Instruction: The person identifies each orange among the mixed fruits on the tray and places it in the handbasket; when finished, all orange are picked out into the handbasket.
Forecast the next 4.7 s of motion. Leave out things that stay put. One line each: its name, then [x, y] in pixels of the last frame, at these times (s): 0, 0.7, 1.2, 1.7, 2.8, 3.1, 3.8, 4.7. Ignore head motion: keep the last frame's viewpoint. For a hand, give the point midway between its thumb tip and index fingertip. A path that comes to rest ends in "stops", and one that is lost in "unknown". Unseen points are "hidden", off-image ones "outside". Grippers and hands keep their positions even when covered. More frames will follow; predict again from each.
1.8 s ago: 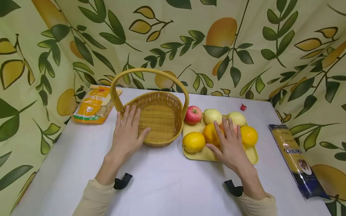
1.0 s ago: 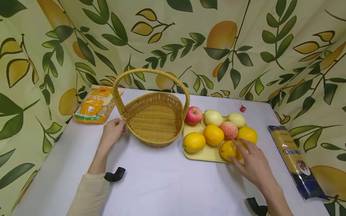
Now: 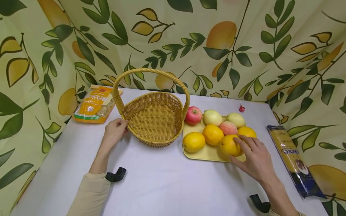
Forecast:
orange: [231, 146] [178, 125] [162, 128] [163, 131] [166, 133] stops
orange: [247, 134] [247, 134] [247, 134] [247, 134] [247, 134] [245, 137] [245, 137] [207, 117]
right hand: [234, 149] [180, 127] [161, 128] [162, 130] [255, 124] [249, 131] [248, 131] [207, 116]

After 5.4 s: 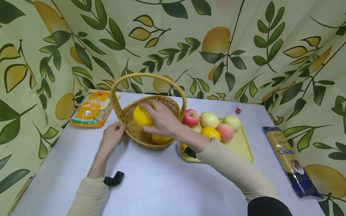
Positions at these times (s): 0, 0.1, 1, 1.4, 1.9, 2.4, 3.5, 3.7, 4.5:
orange: [143, 115] [141, 116] [139, 131] [140, 131] stops
orange: [185, 149] [185, 149] [185, 149] [185, 149] [185, 149] [190, 145] [177, 134] [165, 123] [155, 111]
right hand: [141, 117] [138, 118] [137, 133] [140, 131] [185, 140] [193, 150] [177, 138] [165, 127] [154, 111]

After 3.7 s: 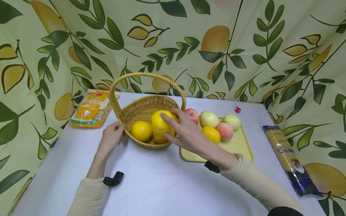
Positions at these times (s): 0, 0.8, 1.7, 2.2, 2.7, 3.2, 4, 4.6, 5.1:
orange: [163, 122] [154, 111] [156, 117] [157, 118] [157, 118] [157, 118] [157, 118] [157, 118] hidden
orange: [211, 135] [211, 135] [211, 135] [211, 135] [211, 135] [208, 135] [203, 133] [177, 128] [151, 110]
right hand: [164, 126] [154, 111] [158, 116] [172, 125] [213, 134] [212, 138] [207, 137] [179, 134] [152, 112]

